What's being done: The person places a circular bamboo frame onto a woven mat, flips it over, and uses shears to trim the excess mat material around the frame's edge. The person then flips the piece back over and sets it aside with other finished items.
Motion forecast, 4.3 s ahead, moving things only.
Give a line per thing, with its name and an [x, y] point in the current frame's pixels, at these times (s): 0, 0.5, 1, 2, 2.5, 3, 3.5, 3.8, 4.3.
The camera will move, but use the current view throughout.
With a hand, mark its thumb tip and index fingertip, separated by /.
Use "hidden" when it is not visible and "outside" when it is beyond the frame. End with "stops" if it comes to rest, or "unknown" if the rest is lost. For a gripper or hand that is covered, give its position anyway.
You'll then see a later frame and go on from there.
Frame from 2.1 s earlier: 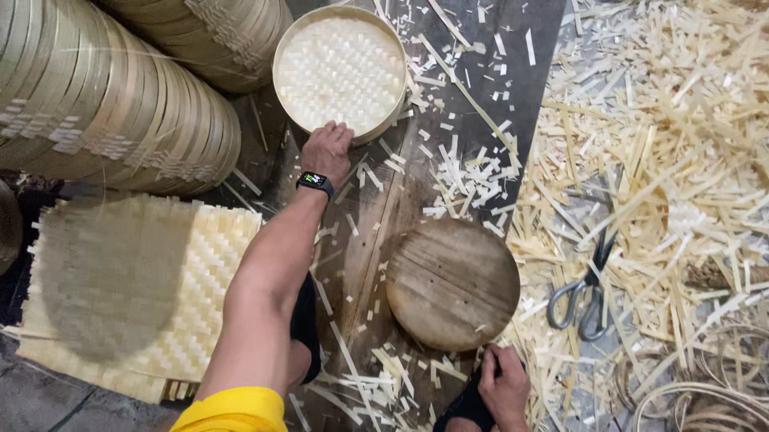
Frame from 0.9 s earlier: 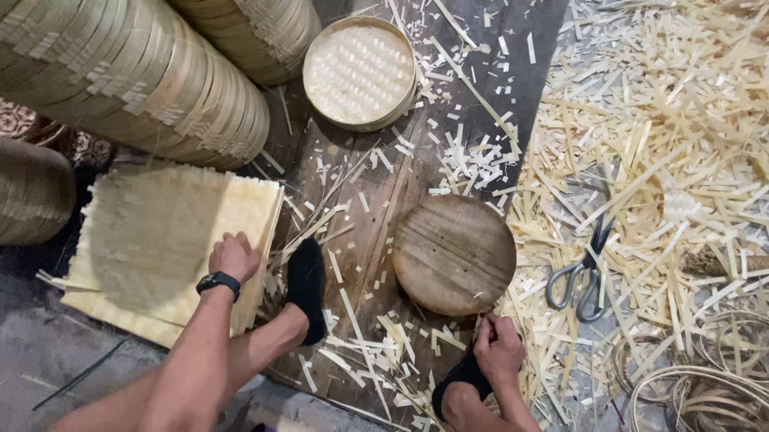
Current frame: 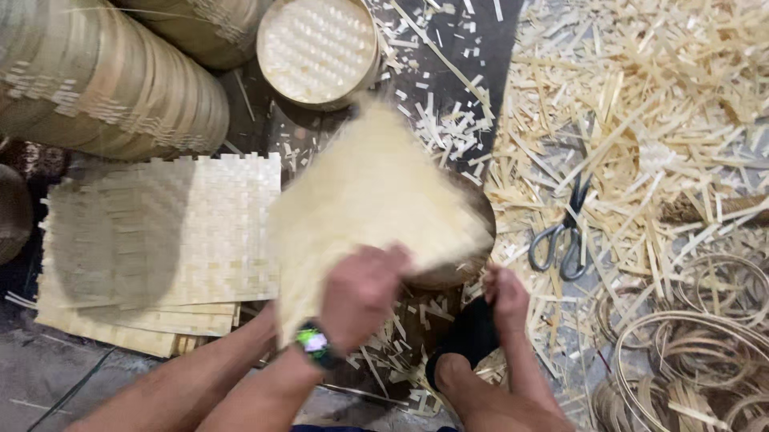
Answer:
woven bamboo mat: [367, 216] [445, 221] [444, 210] [455, 213] stops
thin bamboo hoop: [697, 378] [697, 378] [697, 378] outside outside [605, 284] [550, 355] [518, 389] [458, 263]
left hand: [387, 264]/[392, 261] [385, 219]/[374, 209] [385, 214]/[376, 212] [291, 247]/[286, 240] [358, 217]/[345, 208] [439, 170]/[465, 187] [457, 224]/[461, 250] [461, 196]/[441, 261] [393, 180]/[415, 195]
right hand: [505, 274]/[495, 271] [504, 250]/[507, 247] [502, 241]/[509, 241] [687, 403]/[699, 408] outside [603, 410]/[604, 400] [498, 241]/[527, 229] [468, 264]/[480, 265] [577, 206]/[555, 198]

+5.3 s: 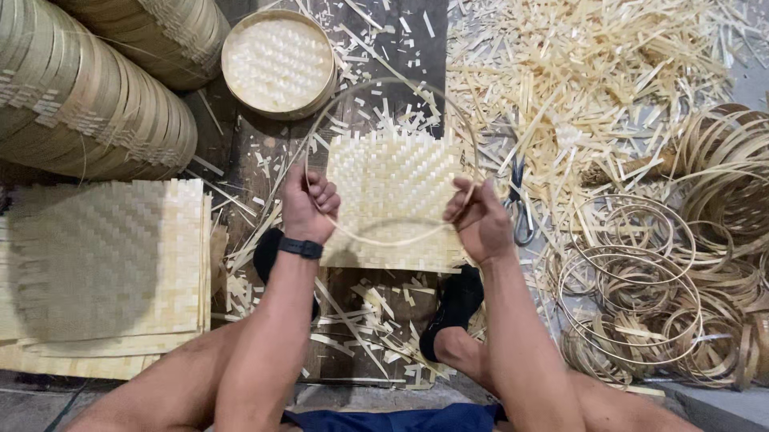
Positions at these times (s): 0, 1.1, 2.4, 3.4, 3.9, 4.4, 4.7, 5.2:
woven bamboo mat: [394, 200] [394, 200] [391, 198] [389, 196] [386, 213] [390, 209] [386, 221] [379, 199]
thin bamboo hoop: [392, 162] [386, 211] [390, 207] [389, 201] [386, 215] [389, 212] [385, 224] [378, 201]
left hand: [301, 161]/[312, 181] [330, 212]/[325, 206] [376, 170]/[371, 159] [391, 151]/[390, 153] [388, 158]/[375, 174] [370, 148]/[370, 148] [349, 175]/[345, 190] [372, 180]/[348, 173]
right hand: [487, 184]/[456, 191] [442, 214]/[448, 208] [379, 258]/[386, 209] [391, 185]/[394, 167] [417, 161]/[420, 174] [383, 146]/[381, 159] [370, 150]/[375, 163] [520, 212]/[527, 217]

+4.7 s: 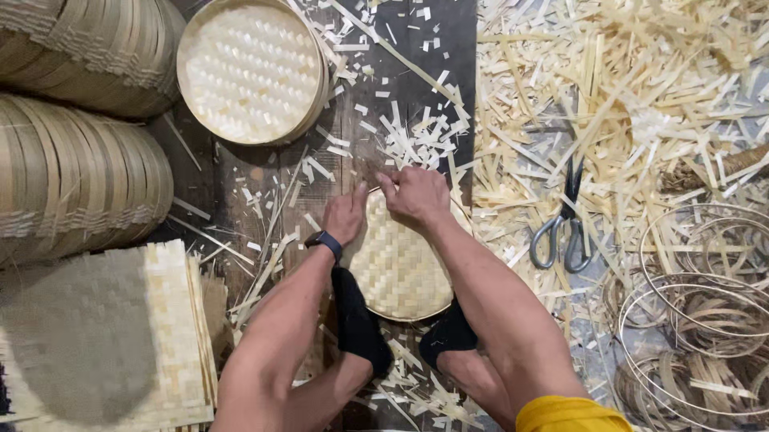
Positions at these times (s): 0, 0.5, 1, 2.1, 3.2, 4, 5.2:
woven bamboo mat: [406, 254] [392, 240] [399, 293] [411, 259] [410, 273] stops
thin bamboo hoop: [406, 254] [393, 242] [399, 291] [410, 261] [412, 272] [407, 274] [409, 280]
round wooden mold block: hidden hidden [398, 290] [412, 260] [412, 270] [407, 275] [409, 280]
black metal shears: [566, 217] [566, 217] [556, 217] [487, 246] [488, 238] [481, 239] [477, 242]
left hand: [361, 189]/[360, 200] [382, 218]/[353, 207] [343, 322]/[351, 291] [446, 284]/[399, 223] [443, 303]/[431, 238] [443, 270]/[378, 236] [444, 293]/[385, 240]
right hand: [378, 176]/[389, 183] [584, 253]/[594, 253] [539, 253]/[562, 241] [493, 263]/[516, 246] [490, 250]/[516, 238] [486, 251]/[508, 231] [483, 251]/[506, 236]

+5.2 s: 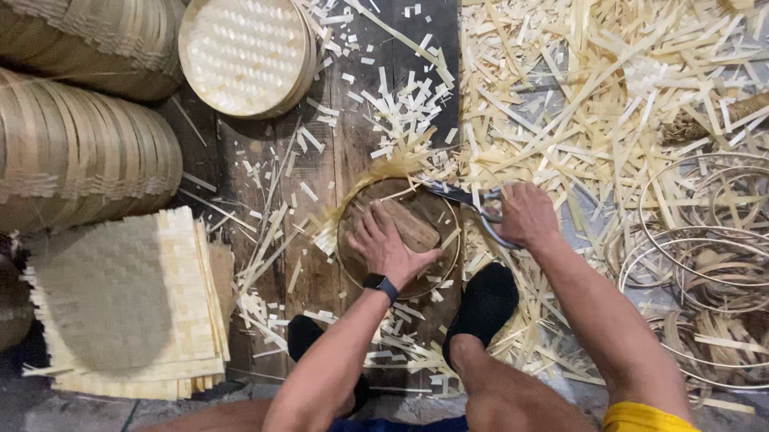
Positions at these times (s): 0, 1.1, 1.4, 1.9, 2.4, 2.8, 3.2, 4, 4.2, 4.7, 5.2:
thin bamboo hoop: [399, 236] [401, 242] [406, 244] [401, 243] [399, 242] [399, 241] [399, 240] [400, 240] [394, 248] [406, 231] [405, 217]
round wooden mold block: [399, 236] [401, 241] [406, 243] [401, 243] [399, 243] [398, 244] [399, 244] [399, 244] [394, 249] [405, 228] [405, 217]
black metal shears: [476, 203] [479, 208] [470, 210] [481, 208] [477, 208] [470, 206] [569, 178] stops
left hand: [437, 251]/[376, 198] [426, 272]/[393, 204] [431, 270]/[390, 202] [409, 289]/[416, 206] [384, 285]/[430, 221] [399, 248]/[436, 232] [427, 238]/[429, 192] [400, 176]/[395, 178] [352, 213]/[346, 210] [347, 229]/[338, 214] [375, 260]/[376, 260]
right hand: [480, 211]/[505, 196] [470, 215]/[489, 203] [486, 206]/[496, 201] [490, 220]/[501, 212] [493, 219]/[506, 212] [483, 215]/[500, 208] [552, 198]/[563, 203] [452, 243]/[461, 247] [452, 254]/[459, 257] [458, 251]/[457, 258] [449, 257]/[448, 248]

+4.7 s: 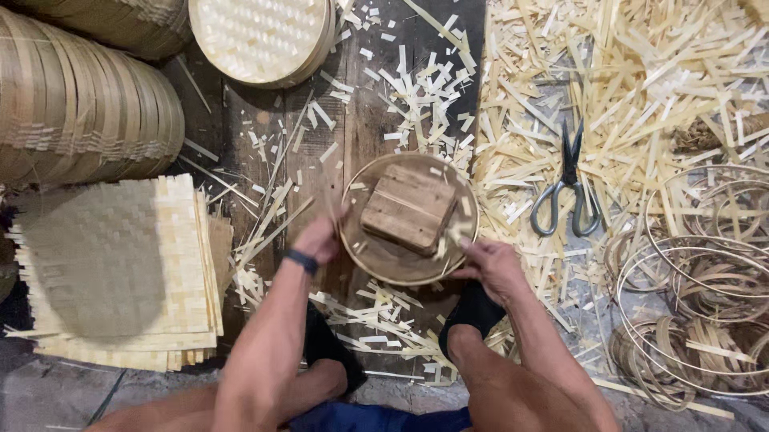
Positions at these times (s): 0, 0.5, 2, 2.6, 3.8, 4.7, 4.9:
woven bamboo mat: hidden hidden [351, 184] [395, 186] outside [256, 16] [256, 16]
thin bamboo hoop: [410, 218] [409, 204] [352, 184] [395, 186] outside [256, 16] [256, 16]
round wooden mold block: [408, 215] [409, 204] [441, 193] [467, 211] [419, 202] [391, 204] [391, 205]
woven bamboo mat: [111, 258] [111, 258] [111, 258] [111, 258] [111, 258] [88, 285] [87, 287]
left hand: [349, 213]/[340, 198] [374, 247]/[374, 246] [278, 142]/[286, 143] [462, 222]/[456, 190] [258, 85]/[271, 69] [181, 269]/[169, 267] [162, 271]/[157, 266]
right hand: [461, 242]/[459, 248] [451, 247]/[450, 238] [475, 227]/[452, 220] [467, 260]/[465, 256] [458, 263]/[458, 259] [424, 262]/[422, 273] [421, 276]/[417, 280]

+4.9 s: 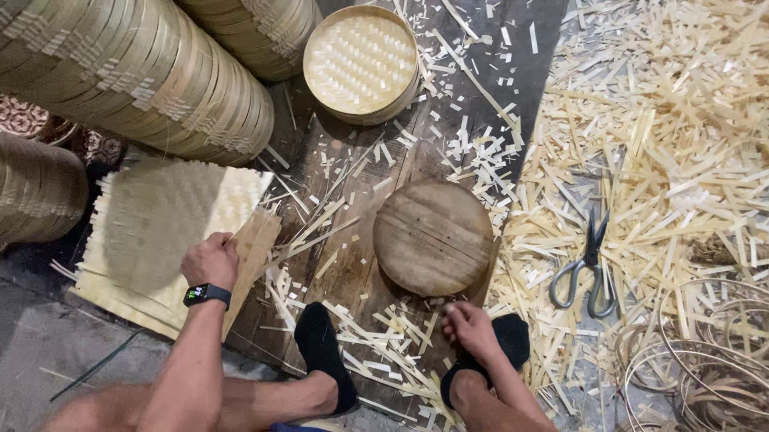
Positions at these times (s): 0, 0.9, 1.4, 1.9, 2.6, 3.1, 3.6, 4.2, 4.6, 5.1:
woven bamboo mat: [172, 234] [436, 243] [442, 237] [472, 237] stops
thin bamboo hoop: [719, 334] [719, 334] [719, 334] [753, 297] [520, 332] [512, 341] [487, 258] [477, 280] [479, 238] [471, 229]
left hand: [231, 240]/[228, 235] [381, 238]/[369, 231] [397, 238]/[389, 229] [447, 213]/[430, 185] [450, 232]/[456, 291] [454, 220]/[446, 271] [404, 194]/[416, 210] [446, 211]/[432, 232] [402, 181]/[416, 207] [401, 209]/[404, 210]
right hand: [446, 307]/[440, 311] [490, 265]/[496, 260] [667, 323]/[690, 318] [722, 376]/[703, 358] [469, 290]/[477, 278] [458, 274]/[470, 270] [612, 253]/[577, 269] [559, 249]/[575, 281] [593, 249]/[567, 267] [544, 252]/[548, 249]

